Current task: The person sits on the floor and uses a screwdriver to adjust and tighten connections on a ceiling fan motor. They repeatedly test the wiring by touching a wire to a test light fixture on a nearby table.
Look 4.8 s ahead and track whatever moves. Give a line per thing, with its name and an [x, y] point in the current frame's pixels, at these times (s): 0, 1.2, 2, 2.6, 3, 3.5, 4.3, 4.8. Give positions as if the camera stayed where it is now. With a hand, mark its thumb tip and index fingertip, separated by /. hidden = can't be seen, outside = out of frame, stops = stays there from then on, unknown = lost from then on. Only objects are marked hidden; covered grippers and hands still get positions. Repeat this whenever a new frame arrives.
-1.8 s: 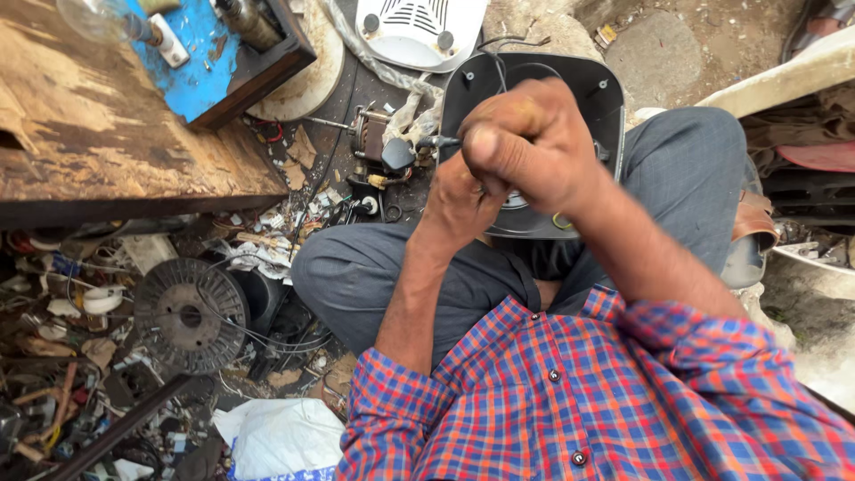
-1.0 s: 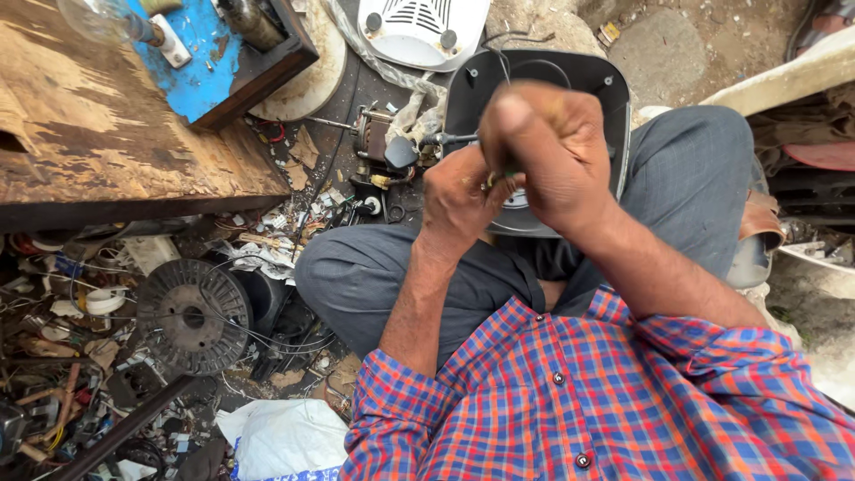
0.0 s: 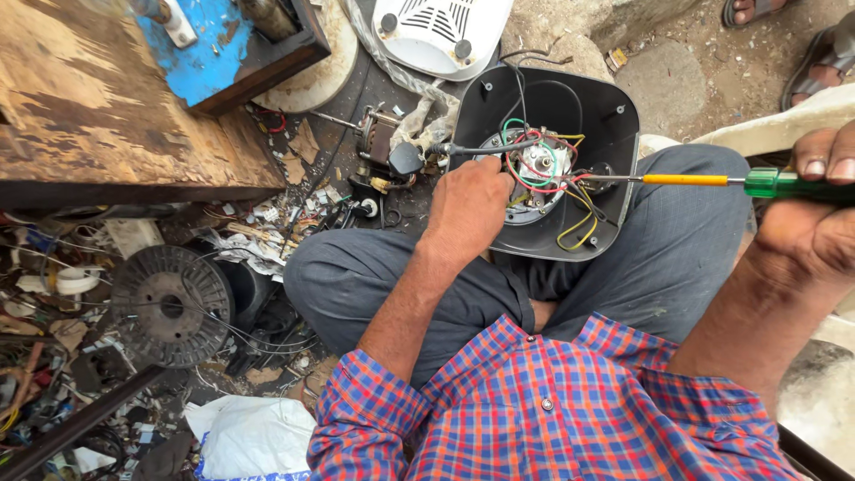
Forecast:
screwdriver with green handle and yellow shaft: [715, 180] [685, 194] [694, 166] [619, 153] [700, 182] [739, 207] hidden hidden
right hand: [793, 123]/[765, 142] [759, 129]/[715, 150] [851, 128]/[790, 152] [842, 118]/[746, 151] outside/[818, 182] outside/[851, 183] [594, 257]/[610, 247] [589, 260]/[606, 252]

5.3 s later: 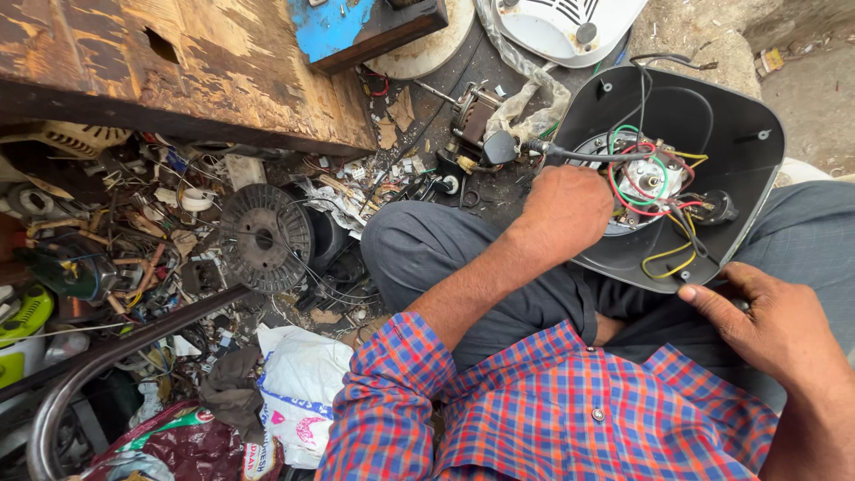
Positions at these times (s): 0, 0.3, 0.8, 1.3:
left hand: [594, 204]/[586, 203] [599, 196]/[600, 188] [477, 102]/[476, 78] [312, 3]/outside
right hand: [689, 291]/[714, 290] [690, 289]/[710, 286] [697, 291]/[719, 300] [713, 290]/[734, 282]

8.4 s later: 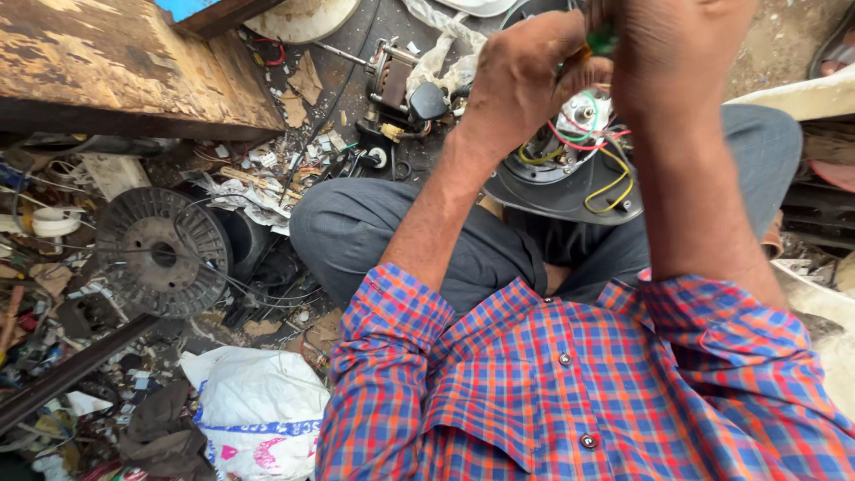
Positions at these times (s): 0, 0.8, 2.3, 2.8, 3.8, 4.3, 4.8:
screwdriver with green handle and yellow shaft: [592, 47] [812, 105] [725, 93] [695, 94] [715, 86] [754, 73] [728, 62]
black motor housing with coloured wires: [574, 131] [583, 113] [584, 119] [584, 117] [595, 122] stops
left hand: [615, 67]/[595, 32] [561, 50]/[558, 50] [546, 71]/[553, 67] [549, 64]/[546, 64] outside outside [641, 101]/[659, 79]
right hand: outside/[628, 4] outside outside/[810, 76] [799, 53]/[761, 78] outside/[816, 90] outside [754, 8]/[747, 10]

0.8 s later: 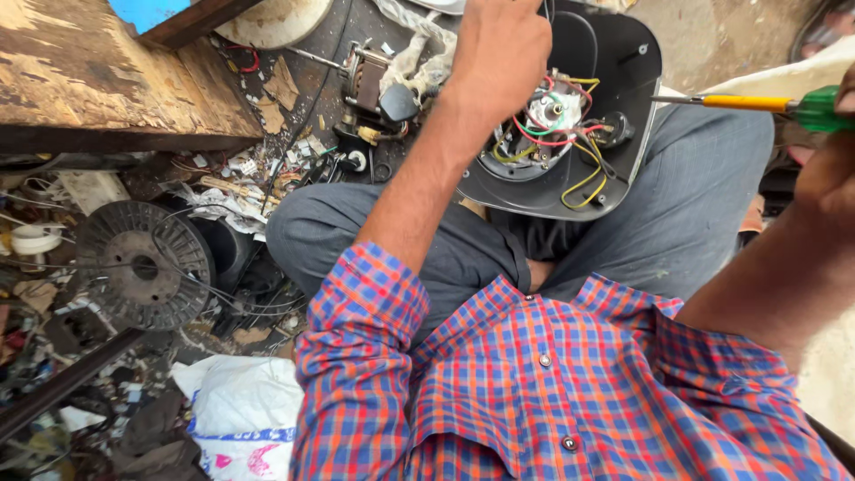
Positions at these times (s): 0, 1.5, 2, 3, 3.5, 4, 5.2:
screwdriver with green handle and yellow shaft: [772, 104] [686, 93] [664, 91] [680, 85] [710, 74] [684, 63] [658, 51]
left hand: [529, 50]/[527, 51] [517, 72]/[524, 67] [519, 64]/[517, 65] outside outside [608, 102]/[624, 79] [588, 106]/[595, 87]
right hand: [832, 76]/[825, 104] [814, 48]/[772, 72] [765, 47]/[729, 73] [834, 55]/[782, 85] outside/[833, 58] [690, 16]/[687, 15] [722, 19]/[702, 8]

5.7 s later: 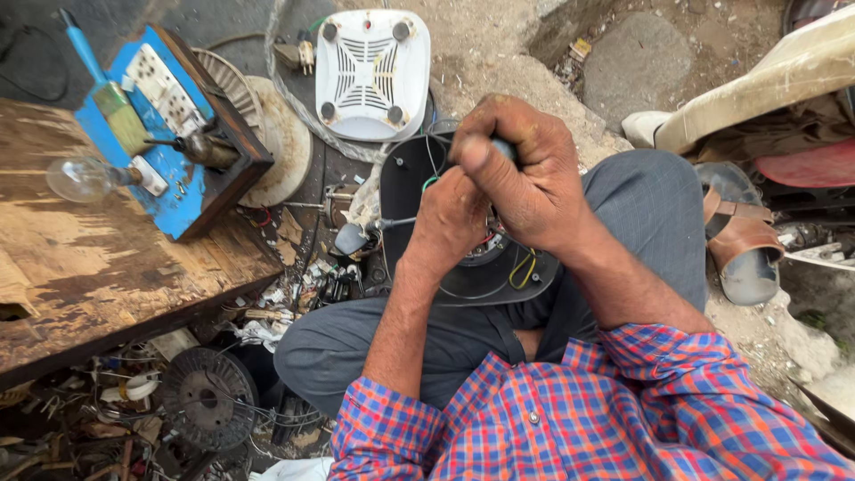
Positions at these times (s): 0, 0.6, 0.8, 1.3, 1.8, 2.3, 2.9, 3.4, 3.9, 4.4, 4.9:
screwdriver with green handle and yellow shaft: [500, 152] [492, 168] [504, 177] hidden hidden hidden [475, 168] [471, 188] [471, 186] [269, 222] [256, 224]
black motor housing with coloured wires: [474, 224] [474, 224] [474, 224] [474, 224] [474, 224] [474, 224] [474, 224] [474, 224] [474, 224] [474, 208] [485, 203]
left hand: [491, 187]/[488, 178] [494, 186]/[485, 185] [501, 187]/[492, 187] [491, 188]/[489, 192] [495, 180]/[483, 146] [499, 189]/[480, 166] [495, 188]/[480, 173] [491, 195]/[488, 181] [487, 183]/[486, 158] [304, 212]/[290, 203] [278, 211]/[268, 208]
right hand: [466, 151]/[465, 159] [473, 138]/[465, 158] [469, 141]/[494, 177] [466, 147]/[488, 194] [450, 123]/[443, 152] [445, 151]/[463, 191] [430, 167]/[441, 166] [418, 193]/[423, 166] [490, 108]/[477, 77] [514, 183]/[497, 164] [504, 180]/[505, 159]

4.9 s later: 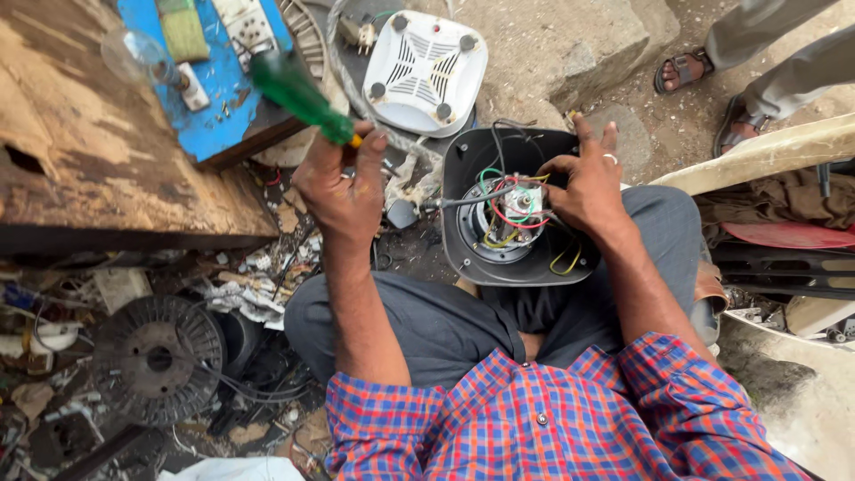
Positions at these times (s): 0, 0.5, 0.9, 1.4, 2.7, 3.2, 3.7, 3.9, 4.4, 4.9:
right hand: [541, 192]/[546, 174] [541, 189]/[548, 173] [542, 192]/[545, 174] [544, 191]/[547, 174] [546, 192]/[545, 175] stops

